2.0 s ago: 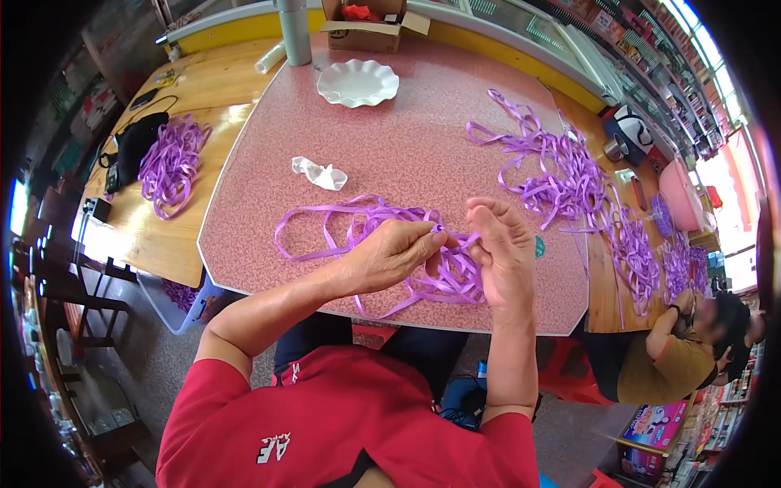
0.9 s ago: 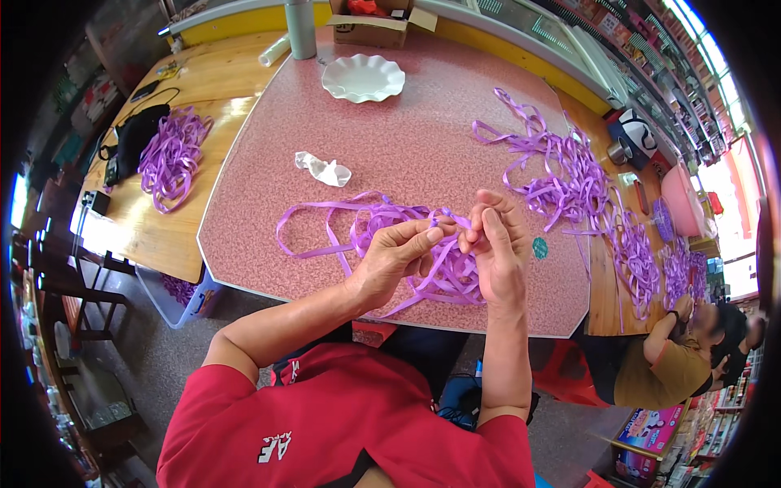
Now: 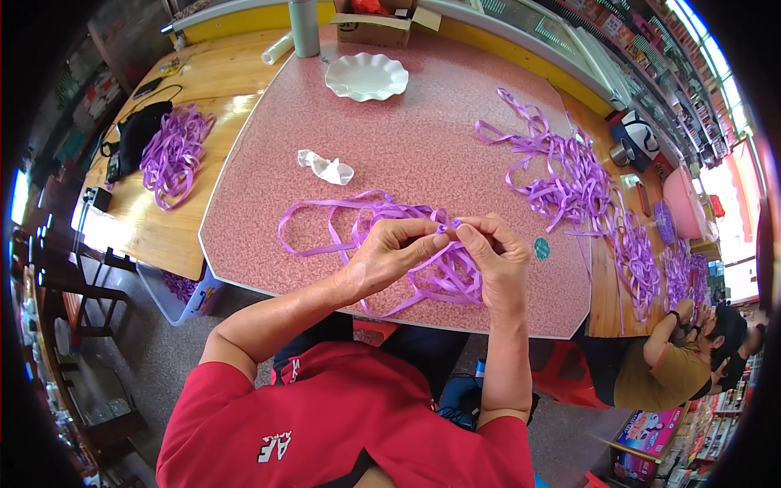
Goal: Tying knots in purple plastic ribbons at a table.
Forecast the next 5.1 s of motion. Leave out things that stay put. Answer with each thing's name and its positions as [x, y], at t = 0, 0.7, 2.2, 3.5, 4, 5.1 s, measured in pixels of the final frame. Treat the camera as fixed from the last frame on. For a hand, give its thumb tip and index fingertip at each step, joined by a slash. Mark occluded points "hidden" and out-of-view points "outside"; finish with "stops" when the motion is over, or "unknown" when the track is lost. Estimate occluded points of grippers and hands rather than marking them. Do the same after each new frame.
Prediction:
purple plastic ribbon: [448, 231] [457, 232] [457, 243] [449, 244] [462, 255] [460, 251]
left hand: [445, 238]/[448, 242] [450, 246]/[449, 244] [449, 246]/[453, 243] [443, 249]/[439, 247] [449, 262]/[453, 249] [454, 258]/[456, 264]
right hand: [460, 233]/[458, 223] [462, 233]/[467, 225] [465, 250]/[471, 240] [455, 246]/[454, 239] [464, 262]/[465, 249] [455, 266]/[459, 256]

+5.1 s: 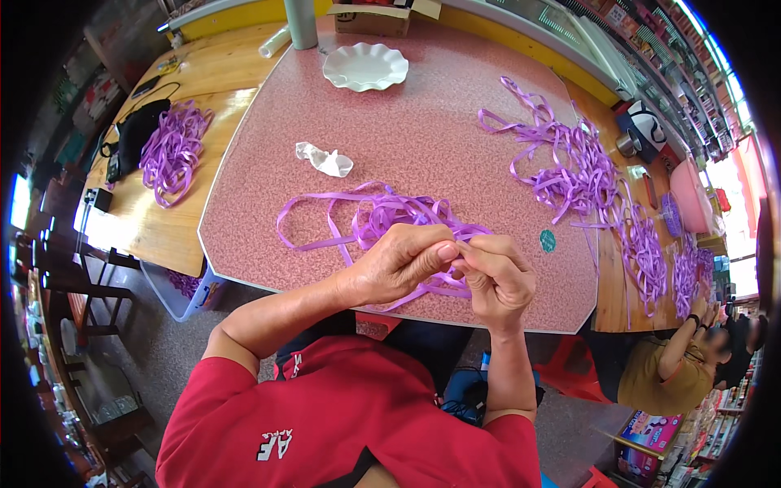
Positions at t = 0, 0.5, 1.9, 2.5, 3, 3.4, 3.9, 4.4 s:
purple plastic ribbon: [461, 245] [457, 244] [452, 259] [447, 256] [444, 253] [449, 246] [448, 255] [450, 253]
left hand: [454, 253]/[458, 259] [448, 250]/[451, 238] [446, 270]/[448, 261] [441, 258]/[444, 258] [437, 256]/[432, 275] [435, 234]/[439, 258] [441, 261]/[444, 259] [441, 239]/[439, 276]
right hand: [456, 261]/[460, 251] [462, 251]/[463, 239] [451, 271]/[456, 260] [444, 267]/[455, 254] [443, 272]/[446, 262] [450, 253]/[462, 240] [444, 267]/[453, 254] [446, 266]/[454, 254]

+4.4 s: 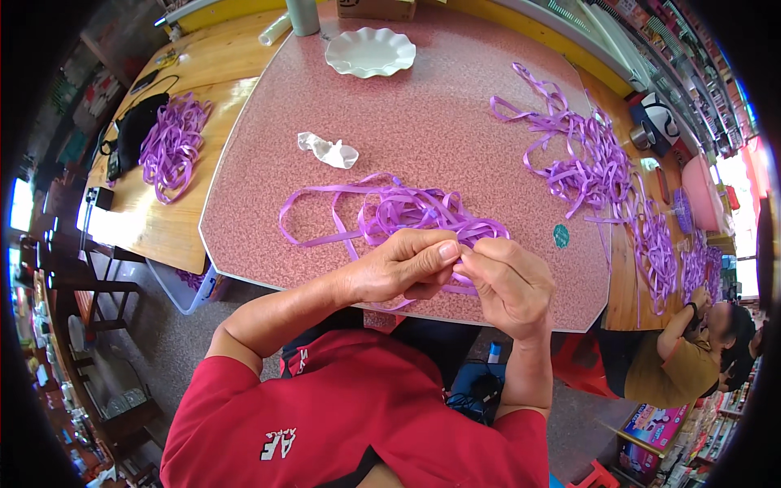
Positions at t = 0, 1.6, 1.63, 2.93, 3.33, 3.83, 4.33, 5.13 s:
purple plastic ribbon: [463, 254] [457, 263] [457, 264] [446, 255] [458, 239] hidden hidden hidden
purple plastic ribbon: hidden hidden hidden hidden hidden [574, 207] [540, 187] [480, 176]
left hand: [453, 239]/[450, 277] [449, 275]/[447, 264] [449, 276]/[448, 266] [440, 271]/[446, 261] [437, 247]/[434, 244] [421, 239]/[424, 220] [484, 231]/[491, 217] [440, 169]/[438, 180]
right hand: [457, 268]/[467, 255] [452, 275]/[462, 258] [452, 276]/[462, 259] [442, 270]/[449, 252] [483, 235]/[487, 213] [575, 205]/[581, 208] [541, 190]/[531, 186] [467, 155]/[479, 141]

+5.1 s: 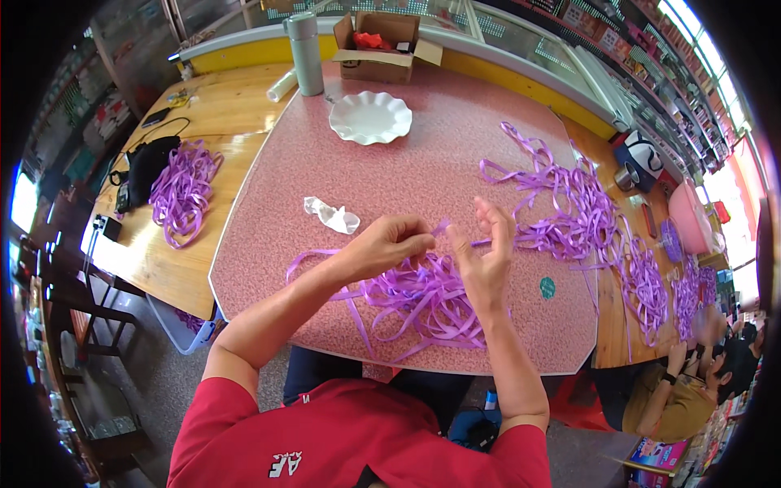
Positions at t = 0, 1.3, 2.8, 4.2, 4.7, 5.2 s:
purple plastic ribbon: [470, 240] [474, 224] [468, 232] stops
left hand: [434, 235]/[433, 244] [415, 200]/[418, 199] [424, 222]/[423, 223] [423, 205]/[428, 208] [426, 212]/[427, 210] [427, 211]/[428, 212]
right hand: [458, 222]/[468, 208] [447, 208]/[446, 208] [451, 210]/[447, 203] [438, 218]/[440, 211] stops

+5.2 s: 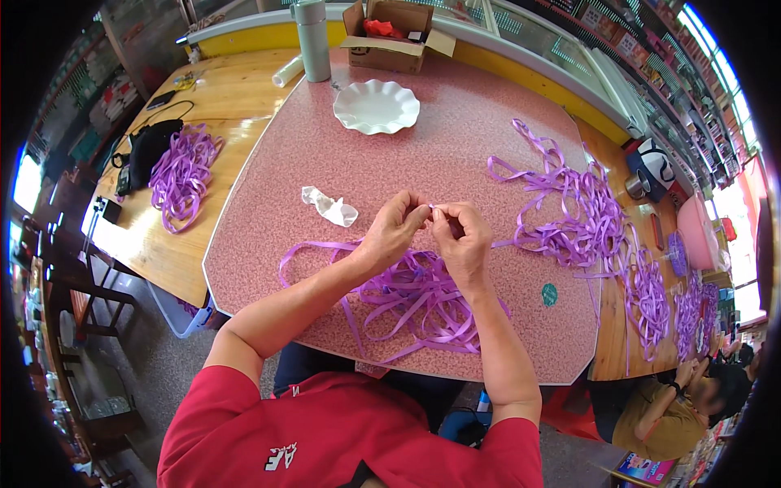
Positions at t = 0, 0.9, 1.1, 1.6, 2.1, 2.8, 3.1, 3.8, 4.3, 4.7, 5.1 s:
purple plastic ribbon: [466, 233] [462, 236] [463, 236] [464, 236] [464, 236] [465, 228] [467, 227] [486, 241] [507, 273] [528, 275] [542, 284]
left hand: [428, 208]/[428, 209] [422, 219]/[432, 206] [426, 218]/[424, 205] [423, 219]/[422, 210] [427, 218]/[428, 207] [427, 217]/[424, 210] [429, 219]/[426, 212] [436, 233]/[434, 223] [398, 282]/[395, 273] [452, 312]/[472, 286] [470, 261]/[466, 267]
right hand: [438, 213]/[439, 209] [448, 207]/[443, 218] [448, 208]/[441, 217] [441, 210]/[437, 212] [444, 209]/[439, 212] [439, 219]/[439, 212] [442, 219]/[442, 213] [458, 232]/[455, 230] [428, 282]/[436, 281] [421, 300]/[428, 295] [653, 314]/[647, 307]

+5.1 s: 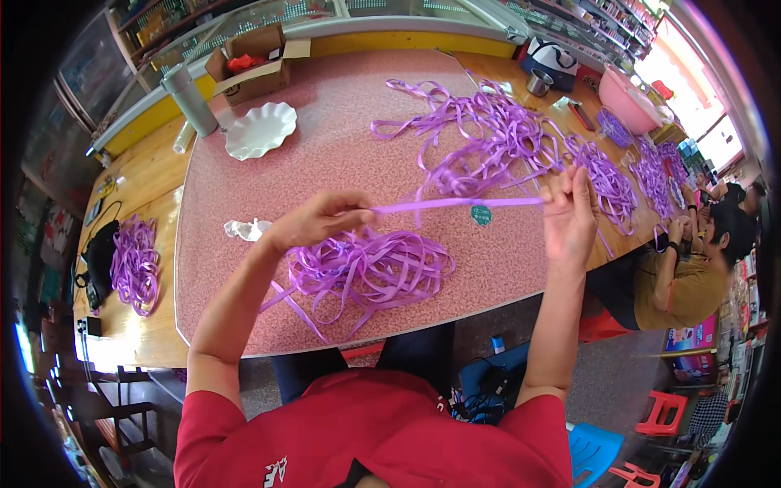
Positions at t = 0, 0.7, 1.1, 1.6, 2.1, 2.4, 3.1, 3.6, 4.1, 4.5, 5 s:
purple plastic ribbon: [445, 204] [378, 179] [347, 178] [377, 174] [339, 191] [345, 198] [361, 204] [347, 197] [341, 195] [335, 211] [345, 210]
left hand: [372, 217]/[376, 224] [315, 192]/[319, 185] [295, 182]/[299, 182] [295, 191]/[306, 190] [317, 180]/[323, 177] [324, 213]/[331, 210] [317, 188]/[313, 184] [271, 155]/[258, 144] [322, 179]/[324, 195] [323, 200]/[334, 217] [330, 225]/[334, 229]
right hand: [584, 177]/[572, 173] [451, 169]/[454, 147] [367, 182]/[371, 175] [449, 148]/[456, 145] [326, 193]/[318, 195] [350, 177]/[356, 183] [323, 184]/[320, 182] [330, 180]/[330, 182] [336, 195]/[336, 193] [343, 214]/[341, 206] [346, 230]/[346, 223]

